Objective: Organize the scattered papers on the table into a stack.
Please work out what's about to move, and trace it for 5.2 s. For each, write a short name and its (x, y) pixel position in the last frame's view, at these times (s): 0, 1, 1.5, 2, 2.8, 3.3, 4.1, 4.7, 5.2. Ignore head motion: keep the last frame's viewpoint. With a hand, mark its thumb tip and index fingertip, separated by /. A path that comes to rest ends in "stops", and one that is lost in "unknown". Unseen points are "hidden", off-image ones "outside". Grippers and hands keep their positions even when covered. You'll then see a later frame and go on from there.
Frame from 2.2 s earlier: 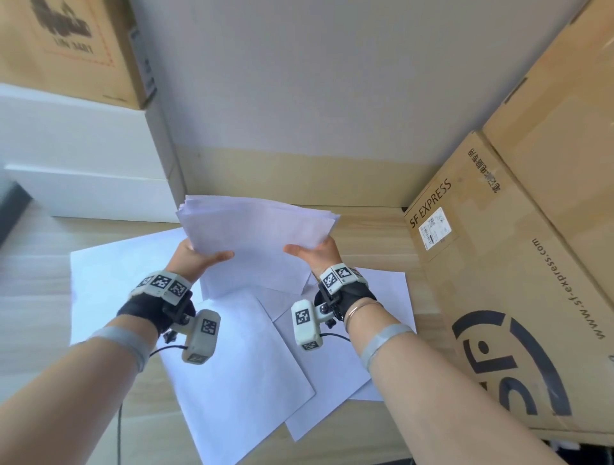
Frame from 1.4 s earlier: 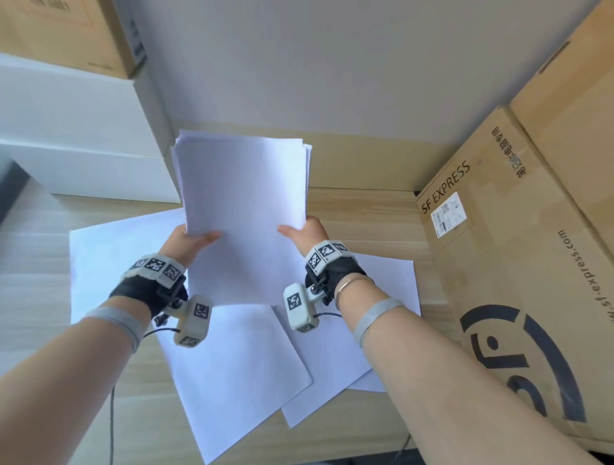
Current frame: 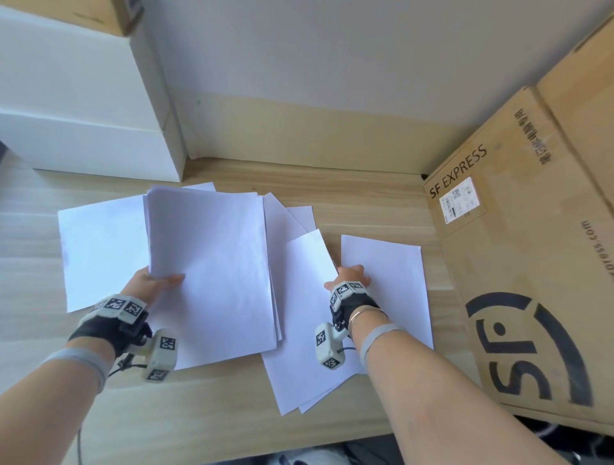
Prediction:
stack of white paper: (213, 276) (228, 283) (236, 289) (216, 285) (216, 294) (217, 303) (240, 296) (137, 296) (156, 293)
small bunch of white sheets: (307, 316) (334, 302) (334, 289) (328, 289) (350, 267) (277, 291) hidden hidden hidden
white paper sheet: (110, 247) (110, 247) (110, 247) (110, 247) (110, 247) (110, 247) (110, 247) (110, 247) (166, 234)
left hand: (182, 277)/(176, 276) (199, 283)/(194, 286) (206, 287)/(200, 287) (188, 283)/(185, 282) (185, 291)/(181, 291) (206, 290)/(202, 291) (215, 297)/(206, 299) (93, 307)/(87, 312) (118, 296)/(100, 307)
right hand: (327, 284)/(335, 276) (377, 276)/(373, 263) (370, 271)/(369, 272) (368, 269)/(367, 265) (411, 245)/(408, 244) (321, 257)/(320, 253) (271, 269)/(291, 262) (228, 255)/(214, 241) (268, 245)/(265, 251)

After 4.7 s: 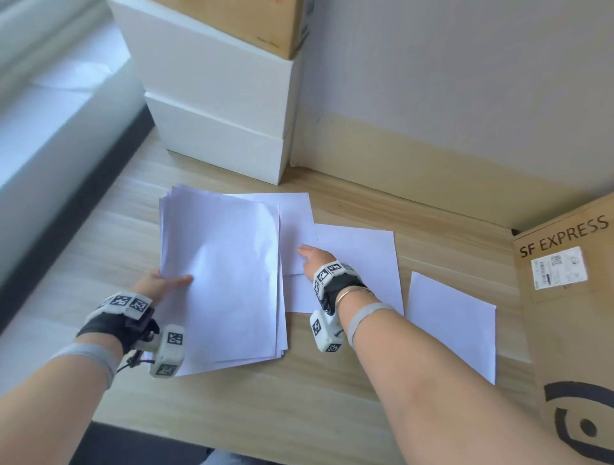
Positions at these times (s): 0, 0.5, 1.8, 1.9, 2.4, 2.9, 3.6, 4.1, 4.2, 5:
stack of white paper: (224, 278) (240, 280) (255, 270) (259, 269) (301, 287) (316, 295) (312, 295) (310, 298) (305, 298) (301, 284)
white paper sheet: (286, 225) (314, 242) (336, 230) (348, 237) (427, 299) (442, 342) (469, 343) (457, 309) (432, 301) hidden
white paper sheet: (451, 331) (451, 331) (451, 331) (451, 331) (451, 331) (451, 331) (440, 343) (406, 303) (375, 300) hidden
white paper sheet: (350, 267) (350, 267) (350, 267) (350, 267) (350, 267) (350, 267) (350, 267) (350, 267) (350, 267) (411, 290)
left hand: (192, 279)/(184, 281) (213, 274)/(192, 279) (225, 270)/(223, 272) (227, 269)/(228, 269) (274, 279)/(272, 288) (295, 286)/(290, 285) (291, 283)/(289, 284) (287, 285)/(286, 284) (287, 285)/(286, 285) (272, 276)/(271, 275)
right hand: (310, 263)/(299, 247) (348, 264)/(342, 268) (330, 220)/(336, 223) (342, 225)/(350, 223) (439, 313)/(454, 320) (441, 347)/(447, 347) (473, 364)/(483, 358) (456, 324)/(457, 311) (425, 312)/(423, 302) (383, 308)/(406, 287)

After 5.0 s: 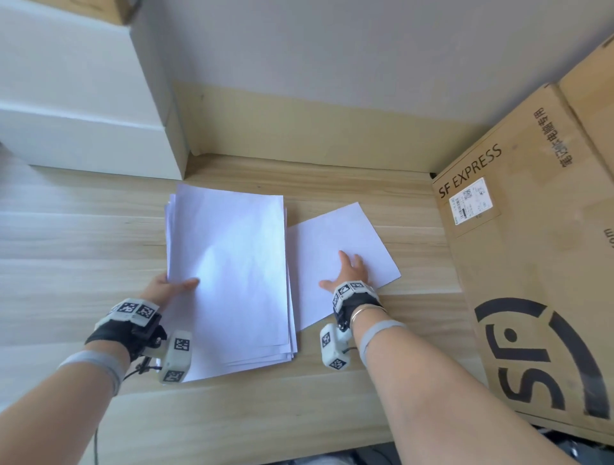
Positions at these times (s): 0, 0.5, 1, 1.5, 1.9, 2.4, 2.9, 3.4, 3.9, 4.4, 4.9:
stack of white paper: (230, 281) (234, 282) (235, 285) (235, 290) (248, 294) (274, 266) (277, 197) (272, 214) (280, 199) (293, 201) (284, 227)
white paper sheet: (331, 261) (334, 276) (337, 272) (359, 240) (279, 283) hidden hidden hidden hidden hidden hidden
left hand: (195, 281)/(193, 281) (199, 283)/(198, 283) (201, 283)/(200, 283) (203, 289)/(201, 286) (209, 288)/(206, 286) (243, 275)/(240, 277) (248, 212)/(236, 197) (240, 215)/(236, 208) (227, 220)/(229, 215) (234, 214)/(226, 218) (243, 243)/(230, 227)
right hand: (321, 281)/(340, 254) (355, 279)/(360, 251) (356, 279)/(388, 258) (393, 235)/(396, 234) (315, 266)/(323, 254) (304, 254)/(324, 252) (328, 192)/(330, 188) (327, 164)/(347, 136) (324, 160)/(337, 156) (347, 211)/(347, 201) (326, 252)/(336, 243)

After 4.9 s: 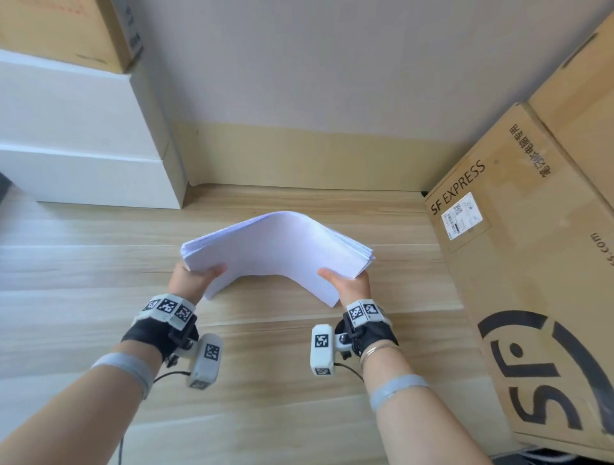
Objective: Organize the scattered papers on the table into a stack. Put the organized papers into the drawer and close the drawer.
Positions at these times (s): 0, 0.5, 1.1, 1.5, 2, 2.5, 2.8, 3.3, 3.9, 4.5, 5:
stack of white paper: (276, 247) (278, 248) (258, 225) (249, 207) (223, 251) (201, 272) (187, 329) outside outside outside outside
left hand: (236, 265)/(223, 250) (224, 263)/(216, 253) (246, 210)/(244, 207) (221, 210)/(223, 220) (224, 252)/(216, 244) (211, 283)/(210, 273) (197, 318)/(195, 302) outside/(123, 447) outside outside outside
right hand: (319, 270)/(329, 262) (319, 265)/(327, 265) (306, 188)/(305, 181) (312, 204)/(314, 193) (286, 245)/(296, 244) (271, 276)/(276, 283) (259, 293)/(268, 291) (208, 411)/(218, 395) outside outside outside

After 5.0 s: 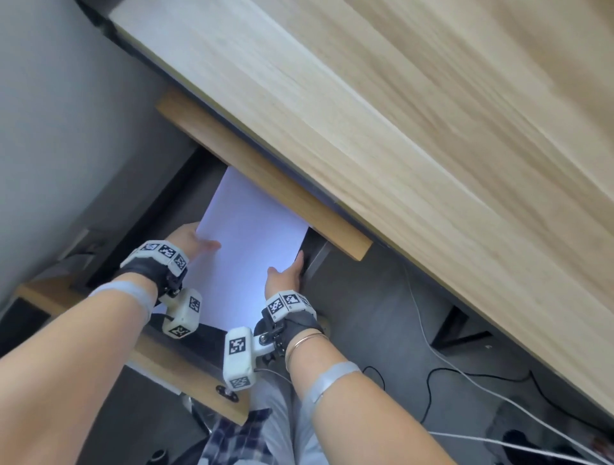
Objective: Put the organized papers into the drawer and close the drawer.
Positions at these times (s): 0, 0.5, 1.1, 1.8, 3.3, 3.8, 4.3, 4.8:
stack of white paper: (240, 251) (262, 242) (261, 245) (244, 261) (244, 261) (244, 261) hidden hidden
wood-fronted drawer: (187, 292) (187, 292) (187, 292) (187, 292) (230, 242) (243, 215) (245, 192) (244, 196)
left hand: (218, 245)/(213, 234) (235, 232)/(230, 227) (222, 225)/(222, 214) (195, 233)/(197, 217) (181, 308)/(154, 290) (234, 245)/(200, 227) (266, 202)/(236, 187) (269, 201)/(243, 189)
right hand: (270, 271)/(298, 252) (275, 265)/(313, 237) (299, 266)/(305, 236) (296, 258)/(284, 246) (338, 268)/(323, 263) (384, 282)/(373, 276) (382, 275)/(368, 268) (378, 270)/(367, 272)

